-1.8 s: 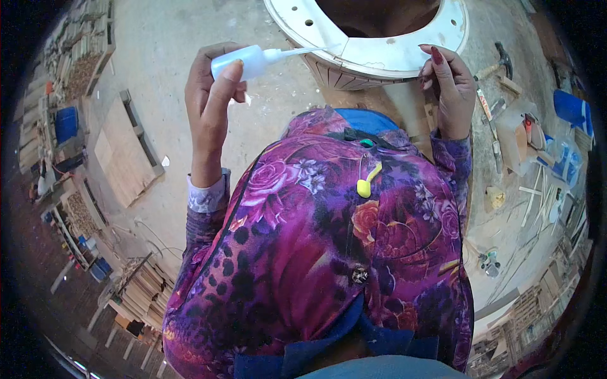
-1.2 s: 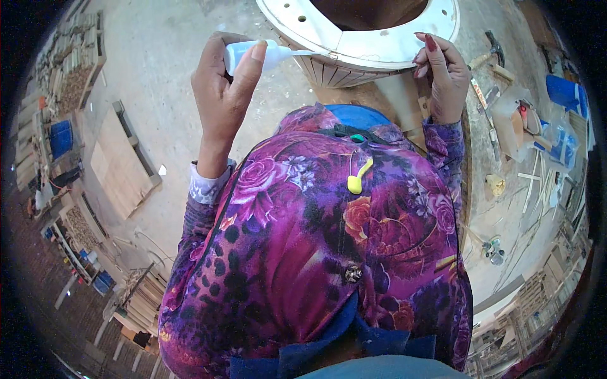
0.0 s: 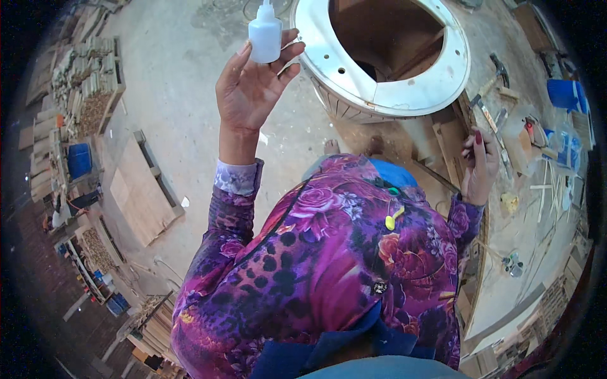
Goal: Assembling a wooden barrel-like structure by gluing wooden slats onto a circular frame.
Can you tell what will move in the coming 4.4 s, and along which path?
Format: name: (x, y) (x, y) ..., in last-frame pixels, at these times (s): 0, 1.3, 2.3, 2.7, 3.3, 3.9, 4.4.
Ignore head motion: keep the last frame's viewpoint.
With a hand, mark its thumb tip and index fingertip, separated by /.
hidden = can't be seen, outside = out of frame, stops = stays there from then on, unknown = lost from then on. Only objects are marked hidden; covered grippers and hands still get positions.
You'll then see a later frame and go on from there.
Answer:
small white glue bottle: (265, 36) (277, 5) (283, 9) (288, 8) (288, 10) hidden hidden
left hand: (235, 47)/(271, 26) (281, 12)/outside (287, 15)/(277, 3) (294, 15)/(282, 2) (299, 20)/(282, 4) (337, 19)/(317, 2) (368, 20)/outside
right hand: (478, 138)/(473, 127) (520, 152)/(522, 152) (526, 131)/(523, 127) (506, 129)/(502, 125) (511, 138)/(509, 132) (442, 92)/(441, 88) (402, 108)/(396, 93)

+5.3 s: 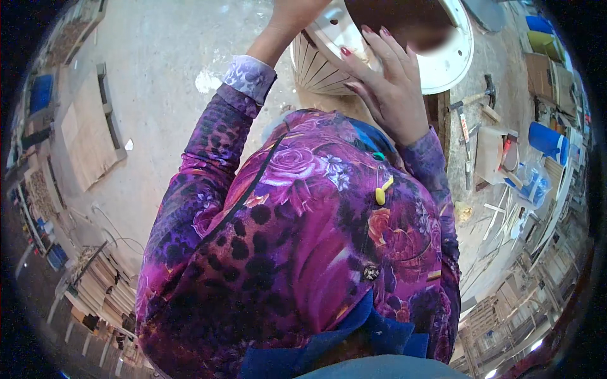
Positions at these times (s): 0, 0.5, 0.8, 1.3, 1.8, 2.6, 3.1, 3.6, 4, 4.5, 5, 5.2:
right hand: (351, 85)/(342, 57) (356, 84)/(349, 56) (364, 86)/(356, 58) (369, 95)/(368, 60) (361, 92)/(353, 66) (371, 88)/(357, 68) (356, 98)/(362, 53) (355, 95)/(349, 58) (365, 89)/(354, 62) (378, 95)/(369, 67) (376, 105)/(369, 70) (372, 104)/(370, 66)

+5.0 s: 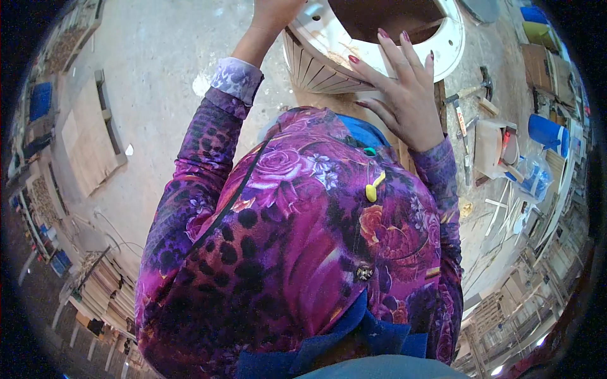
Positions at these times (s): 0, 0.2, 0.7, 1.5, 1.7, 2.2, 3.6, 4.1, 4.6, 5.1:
right hand: (361, 101)/(350, 64) (356, 99)/(351, 60) (344, 102)/(333, 66) (344, 93)/(332, 57) (353, 95)/(345, 58) (347, 98)/(335, 71) (350, 90)/(341, 64) (349, 88)/(337, 65) (359, 91)/(354, 57) (354, 96)/(348, 55)

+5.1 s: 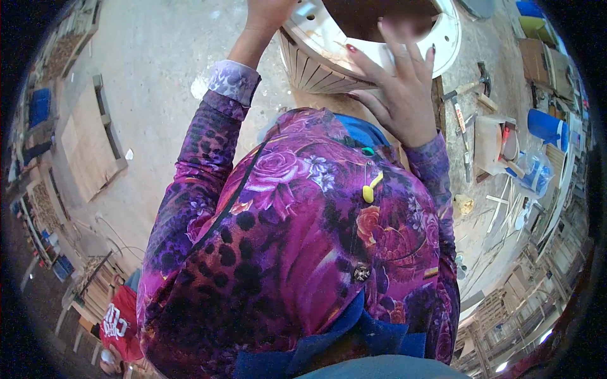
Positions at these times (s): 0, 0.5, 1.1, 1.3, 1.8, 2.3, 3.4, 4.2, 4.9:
small white glue bottle: hidden hidden (279, 21) (308, 53) (337, 74) (291, 54) (357, 103) (346, 89) (320, 80)
left hand: outside outside (291, 33)/(291, 4) (326, 75)/(315, 30) (348, 96)/(342, 51) (300, 73)/(289, 36) (365, 123)/(353, 91) (354, 108)/(345, 72) (333, 98)/(319, 65)
right hand: (351, 95)/(344, 55) (331, 81)/(345, 37) (377, 94)/(389, 49) (375, 92)/(391, 48) (374, 94)/(395, 45) (357, 101)/(366, 49) (422, 105)/(453, 83) (409, 96)/(433, 65) (374, 93)/(372, 64)

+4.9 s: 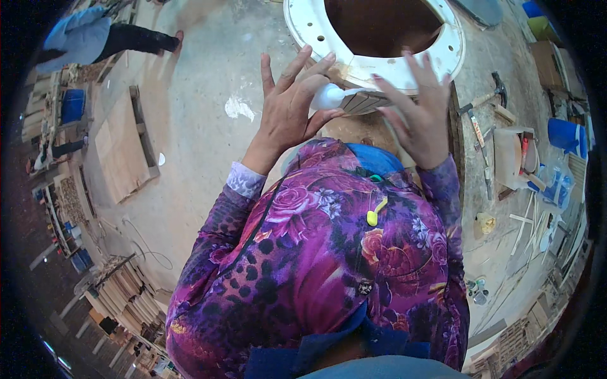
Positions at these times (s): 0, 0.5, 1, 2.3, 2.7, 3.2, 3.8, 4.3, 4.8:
small white glue bottle: (329, 97) (305, 67) (352, 54) (487, 252) (510, 225) (443, 154) (407, 141) (412, 152) (362, 142)
claw hammer with wooden handle: (483, 99) (483, 99) (483, 99) (460, 80) (484, 74) (277, 164) (271, 151) (268, 144) (257, 155)
left hand: (343, 114)/(328, 82) (315, 81)/(299, 59) (355, 65)/(349, 35) (459, 86)/(460, 77) (493, 95)/(479, 78) (310, 147)/(294, 127) (298, 117)/(280, 109) (291, 119)/(272, 97) (277, 128)/(266, 121)
right hand: (383, 108)/(376, 79) (353, 102)/(338, 77) (363, 111)/(375, 73) (485, 239)/(488, 244) (507, 212)/(510, 216) (430, 146)/(441, 137) (395, 139)/(401, 132) (399, 149)/(406, 140) (359, 145)/(357, 131)

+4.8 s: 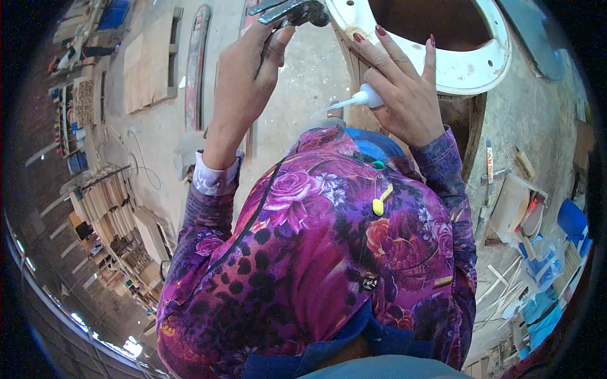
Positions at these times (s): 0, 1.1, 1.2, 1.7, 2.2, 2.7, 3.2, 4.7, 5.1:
small white glue bottle: (371, 96) (392, 96) (393, 96) (468, 145) (472, 225) (493, 175) (473, 129) (384, 46) (387, 48)
claw hammer with wooden handle: (261, 47) (291, 58) (290, 50) (395, 59) (485, 116) (501, 115) stops
left hand: (289, 32)/(284, 30) (334, 42)/(329, 29) (333, 37)/(330, 23) (428, 62)/(428, 46) (488, 121)/(494, 116) (413, 99)/(422, 70) (398, 88)/(403, 56) (391, 45)/(387, 35) (402, 51)/(389, 37)
right hand: (367, 99)/(370, 82) (386, 93)/(389, 74) (385, 93)/(390, 73) (434, 128)/(454, 118) (463, 208)/(476, 210) (481, 160)/(491, 156) (453, 113)/(465, 107) (452, 124)/(477, 83) (446, 105)/(478, 74)

